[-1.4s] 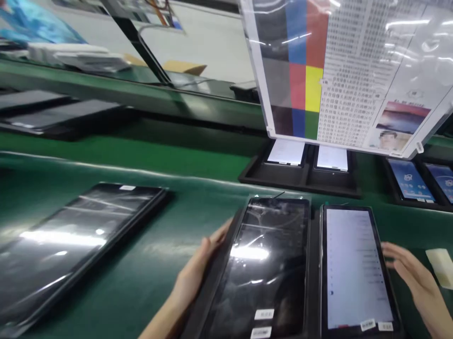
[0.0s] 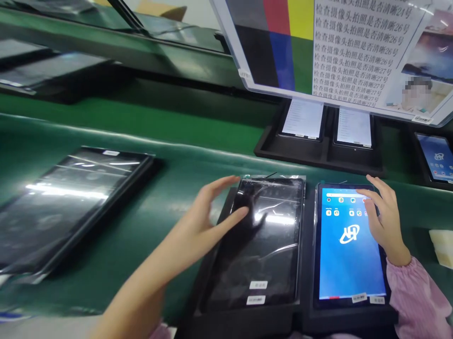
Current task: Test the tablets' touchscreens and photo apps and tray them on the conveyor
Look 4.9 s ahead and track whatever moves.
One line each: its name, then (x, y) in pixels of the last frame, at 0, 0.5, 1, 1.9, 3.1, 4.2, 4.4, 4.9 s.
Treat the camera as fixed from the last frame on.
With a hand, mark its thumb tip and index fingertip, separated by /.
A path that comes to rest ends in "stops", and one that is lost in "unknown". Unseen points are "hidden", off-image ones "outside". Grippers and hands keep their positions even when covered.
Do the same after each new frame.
left hand: (247, 209)/(238, 181) (225, 269)/(222, 232) (240, 266)/(224, 217) (255, 196)/(268, 184) (235, 218)/(251, 200) (224, 212)/(238, 192) (206, 219)/(219, 196) (205, 223)/(222, 205)
right hand: (365, 201)/(353, 193) (356, 212)/(343, 200) (368, 215)/(352, 205) (370, 218)/(354, 206) (353, 208)/(341, 198) (386, 212)/(366, 199) (391, 215)/(370, 201) (391, 215)/(373, 201)

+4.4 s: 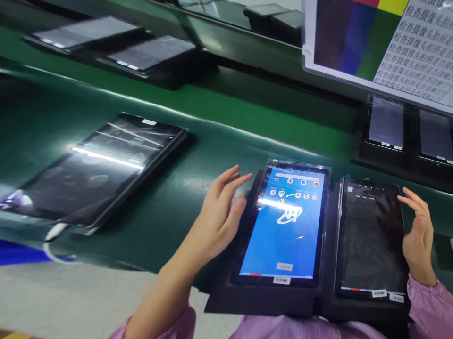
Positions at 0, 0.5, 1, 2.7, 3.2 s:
left hand: (241, 196)/(251, 176) (239, 199)/(252, 185) (239, 201)/(249, 188) (321, 179)/(318, 150) (287, 172)/(295, 170)
right hand: (423, 217)/(397, 200) (421, 217)/(398, 200) (410, 200)/(392, 193) (433, 226)/(404, 211) (386, 196)/(372, 189)

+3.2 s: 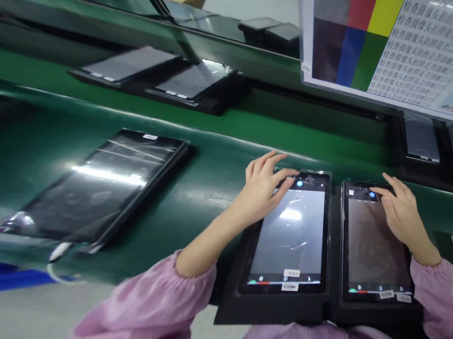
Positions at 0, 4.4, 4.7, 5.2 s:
black foam tray with two tablets: (423, 146) hidden (333, 224) (334, 230)

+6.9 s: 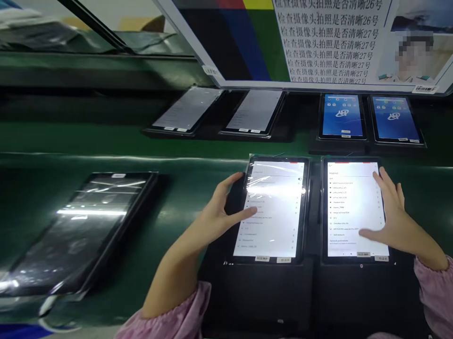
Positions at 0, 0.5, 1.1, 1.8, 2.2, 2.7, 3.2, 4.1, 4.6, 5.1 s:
left hand: (253, 204)/(238, 174) (250, 256)/(218, 206) (262, 256)/(230, 205) (274, 246)/(238, 205) (278, 234)/(236, 200) (282, 234)/(244, 201) (251, 227)/(222, 207) (226, 243)/(227, 217) (237, 242)/(234, 216) (259, 251)/(237, 213)
right hand: (355, 228)/(372, 175) (357, 251)/(368, 196) (369, 249)/(389, 191) (380, 240)/(394, 189) (374, 233)/(388, 188) (375, 231)/(388, 186) (374, 226)/(384, 187) (346, 295)/(332, 253) (361, 275)/(343, 247) (366, 250)/(388, 200)

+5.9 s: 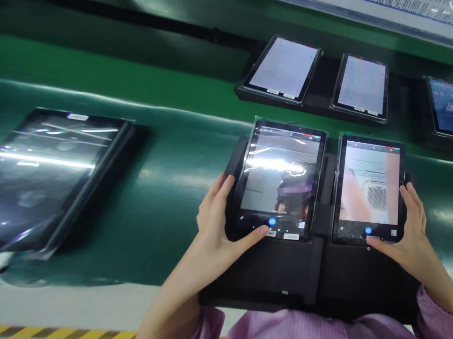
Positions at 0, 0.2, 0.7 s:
left hand: (264, 220)/(232, 175) (248, 214)/(226, 174) (257, 121)/(264, 138)
right hand: (367, 231)/(400, 187) (371, 227)/(403, 186) (404, 170)/(397, 163)

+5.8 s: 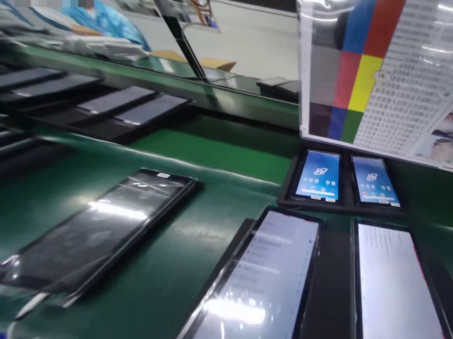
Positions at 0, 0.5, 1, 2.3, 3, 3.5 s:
black foam tray with two tablets: hidden (323, 241) (324, 282) stops

